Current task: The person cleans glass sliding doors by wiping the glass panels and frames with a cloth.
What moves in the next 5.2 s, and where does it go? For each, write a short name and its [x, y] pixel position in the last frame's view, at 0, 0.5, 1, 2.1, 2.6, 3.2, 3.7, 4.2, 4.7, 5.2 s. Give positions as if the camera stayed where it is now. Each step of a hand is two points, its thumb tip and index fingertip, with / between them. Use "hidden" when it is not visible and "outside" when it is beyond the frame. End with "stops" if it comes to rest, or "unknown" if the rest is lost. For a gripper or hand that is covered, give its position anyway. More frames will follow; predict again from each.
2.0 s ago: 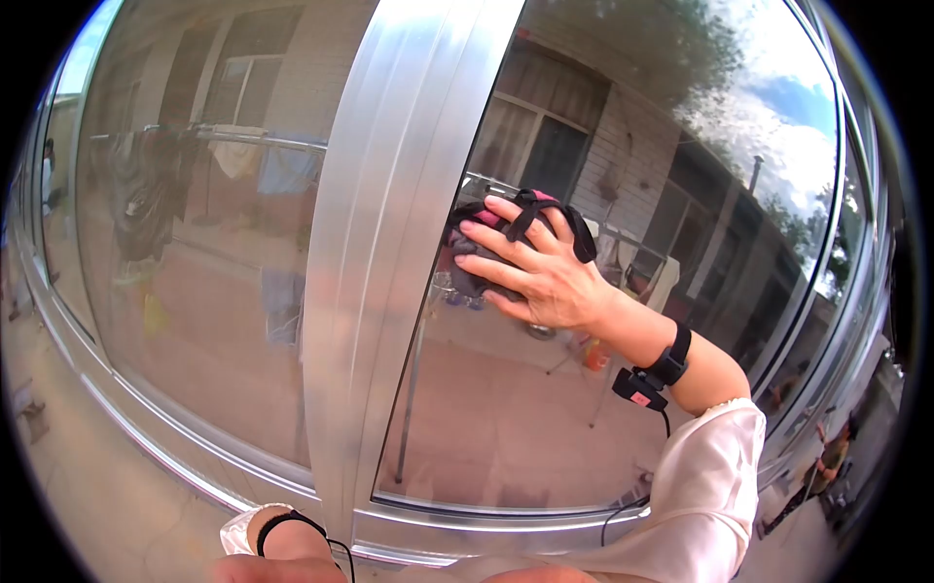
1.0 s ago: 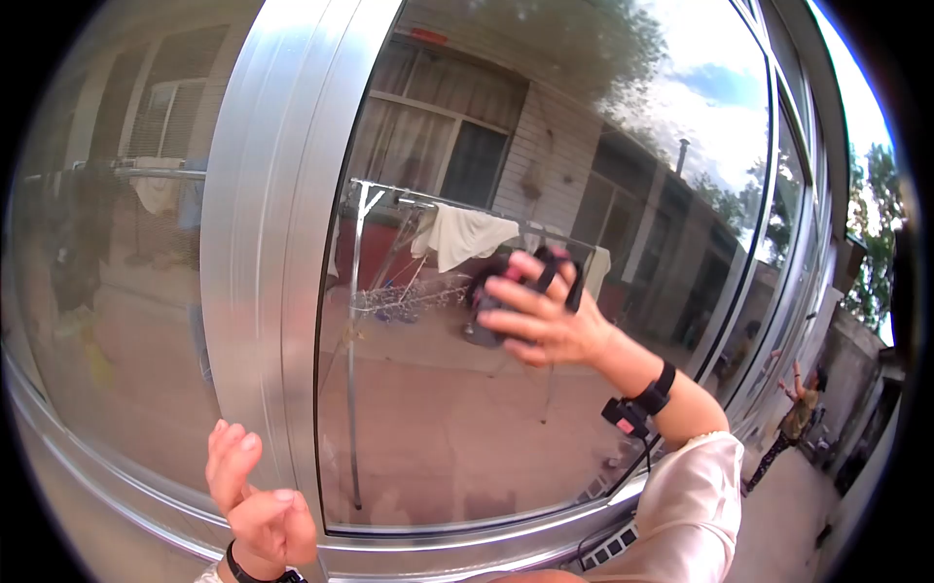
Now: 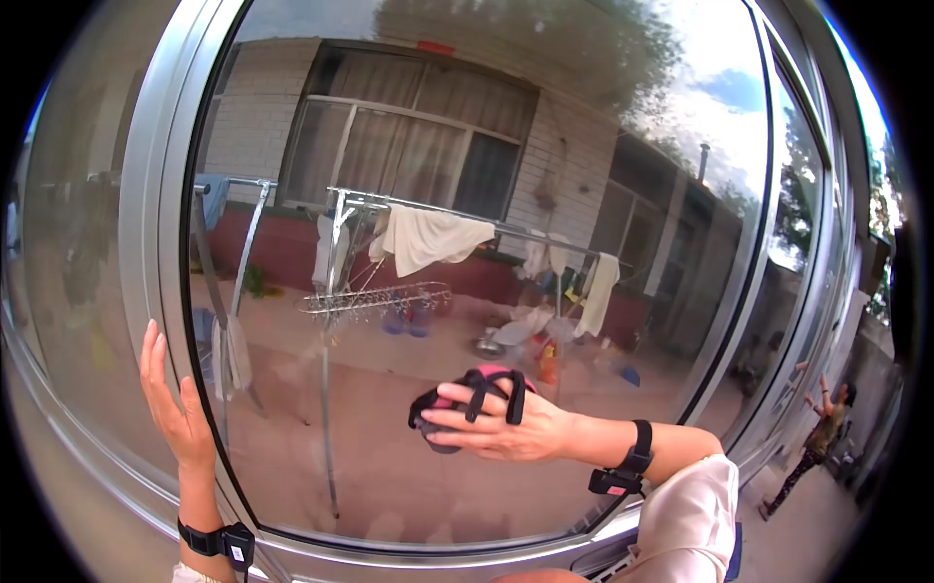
gray and pink cloth with black straps: [467, 408] [680, 38] [596, 356] [690, 316] [755, 171] [728, 309] [646, 450] [734, 262] [645, 442] [757, 302]
left hand: [175, 373]/[155, 334] [158, 363]/[136, 329] [167, 376]/[150, 342] [164, 372]/[150, 338] [147, 363]/[137, 337] [138, 351]/[135, 332] [158, 367]/[146, 343] [165, 403]/[143, 369] [285, 463]/[241, 414] [334, 489]/[281, 437]
right hand: [481, 439]/[443, 425] [637, 27]/[642, 5] [565, 379]/[574, 342] [668, 329]/[680, 298] [743, 166]/[748, 142] [709, 324]/[720, 298] [620, 462]/[638, 440] [708, 247]/[722, 219] [625, 447]/[642, 429] [738, 289]/[751, 269]

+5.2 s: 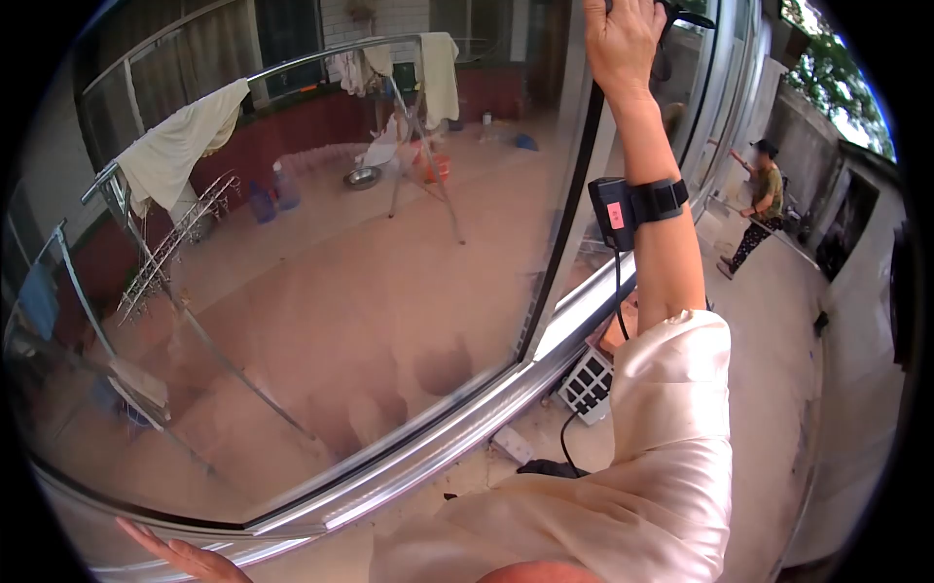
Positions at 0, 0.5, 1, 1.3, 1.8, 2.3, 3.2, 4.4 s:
gray and pink cloth with black straps: [642, 12] [552, 284] [510, 378] [501, 408] [501, 436] [477, 445] [579, 243] [600, 123]
left hand: [167, 543]/[122, 521] [158, 540]/[115, 512] [197, 561]/[153, 512] [387, 503]/[362, 458] [490, 422]/[486, 413] [447, 431]/[465, 431] [475, 409]/[475, 382] [414, 460]/[411, 440]
right hand: outside [528, 293]/[544, 268] [541, 363]/[519, 355] [544, 390]/[498, 376] [522, 421]/[491, 412] [489, 434]/[493, 415] [574, 245]/[599, 217] [589, 133]/[620, 101]

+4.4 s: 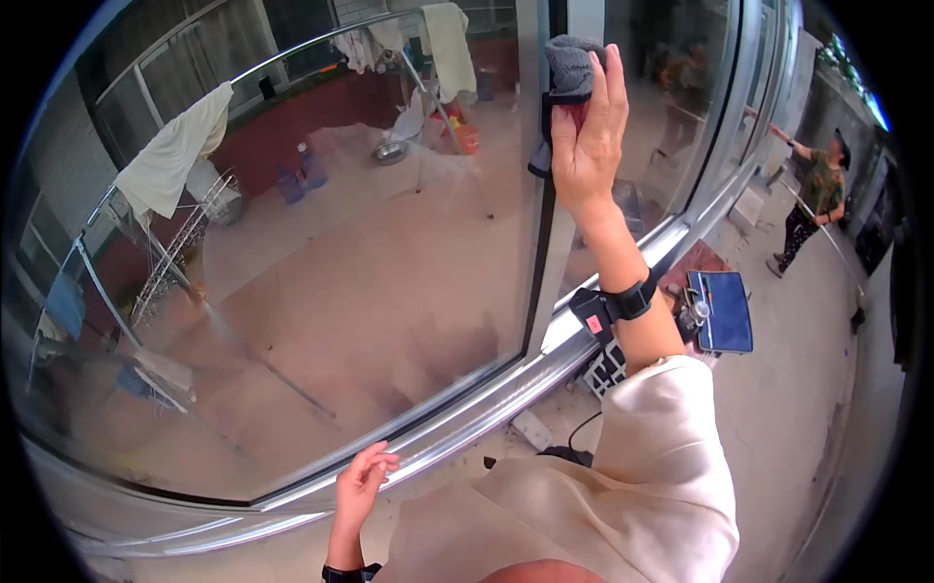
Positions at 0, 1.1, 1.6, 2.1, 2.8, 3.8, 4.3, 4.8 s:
gray and pink cloth with black straps: [569, 90] [511, 411] [493, 384] [480, 394] [522, 401] hidden [493, 317] hidden
left hand: [383, 464]/[383, 443] [436, 437]/[434, 414] [483, 385]/[475, 380] [482, 386]/[465, 376] [534, 378]/[532, 348] [324, 489]/[309, 473] [342, 470]/[333, 449] [335, 468]/[326, 447]
right hand: [557, 104]/[593, 57] [528, 393]/[508, 394] [522, 376]/[528, 349] [479, 399]/[469, 387] [555, 358]/[514, 346] unknown

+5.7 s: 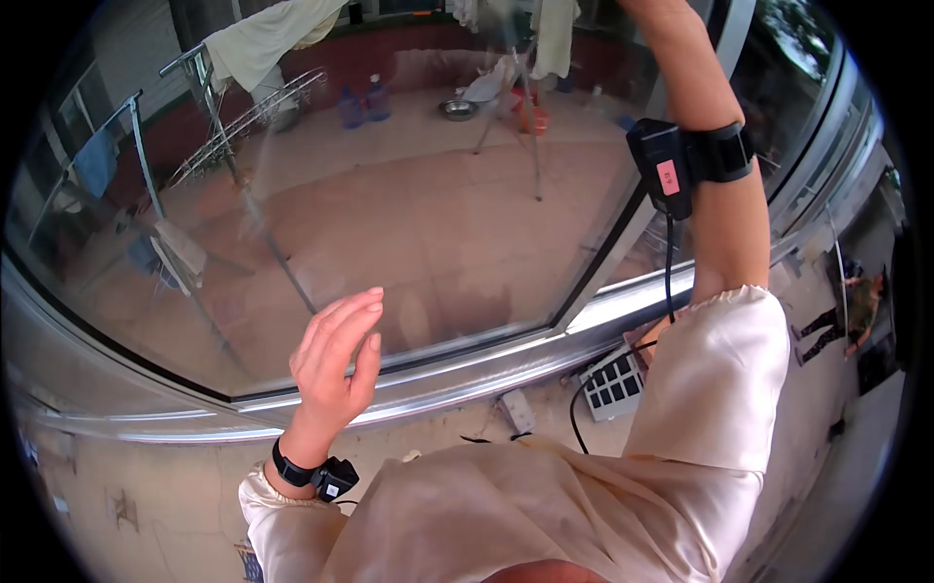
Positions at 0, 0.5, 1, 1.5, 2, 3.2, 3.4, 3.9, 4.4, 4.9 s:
gray and pink cloth with black straps: hidden [450, 262] hidden [447, 191] hidden hidden [216, 140] hidden [175, 290] hidden
left hand: [373, 331]/[380, 303] [467, 309]/[470, 269] unknown

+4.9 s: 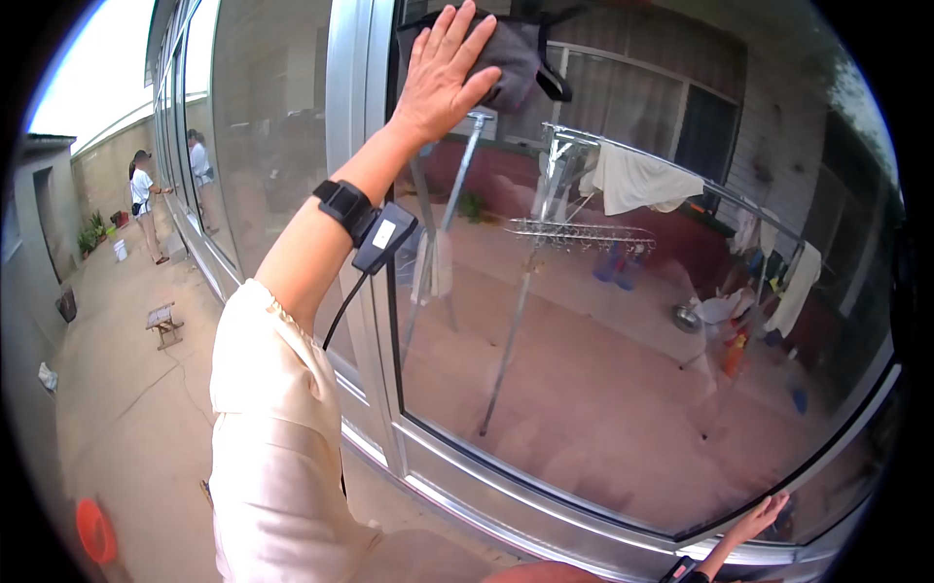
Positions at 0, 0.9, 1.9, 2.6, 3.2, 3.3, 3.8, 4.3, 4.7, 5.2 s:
gray and pink cloth with black straps: [485, 61] [471, 359] [740, 504] [656, 537] [559, 509] [535, 498] [420, 434] [412, 449] [526, 528] [785, 492]
left hand: [495, 76]/[490, 25] [492, 369]/[461, 330] [719, 523]/[752, 512] [636, 548]/[662, 545] [540, 501]/[564, 516] [516, 486]/[541, 503] [404, 433]/[434, 442] [408, 432]/[413, 438] [524, 529]/[529, 513] [456, 484]/[463, 479]
right hand: [772, 499]/[787, 493] [768, 498]/[786, 495] outside outside outside outside outside [498, 546]/[496, 542] [542, 526]/[520, 515] [779, 477]/[796, 477]

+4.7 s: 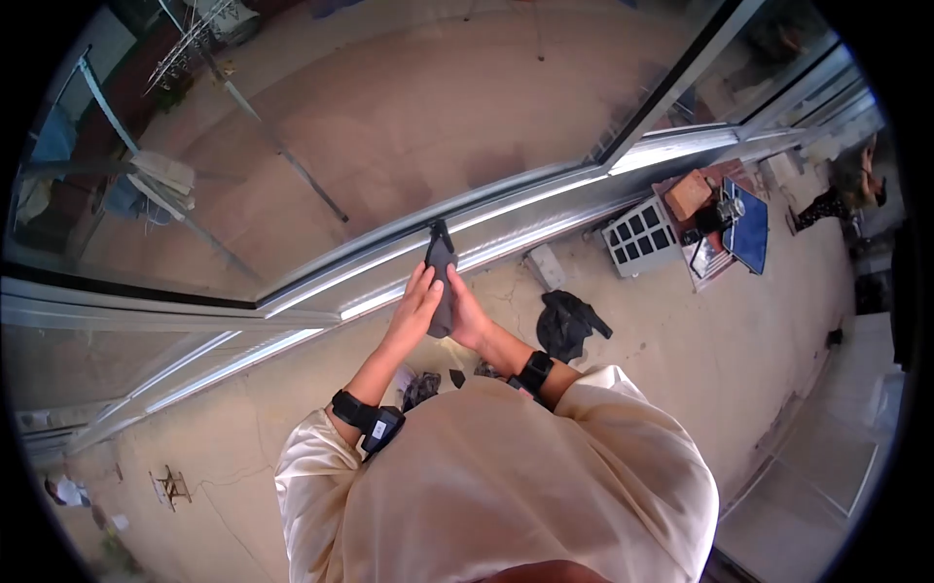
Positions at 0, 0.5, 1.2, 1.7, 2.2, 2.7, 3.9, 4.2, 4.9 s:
gray and pink cloth with black straps: [439, 280] [702, 75] [515, 186] [563, 165] [426, 247] [491, 258] [508, 44] [460, 204] [464, 134]
left hand: [436, 288]/[426, 265] [338, 318]/[340, 304] [313, 363]/[315, 353] [316, 379]/[318, 369] [346, 314]/[348, 301] [453, 263]/[450, 257] [486, 78]/[553, 48] [435, 207]/[484, 191] [436, 159]/[497, 128]
right hand: [451, 265]/[423, 271] [681, 57]/[703, 54] [519, 170]/[513, 168] [554, 159]/[559, 158] [442, 236]/[425, 229] [515, 249]/[509, 247] [592, 280]/[584, 272] [576, 285]/[569, 277] [563, 289]/[556, 281]

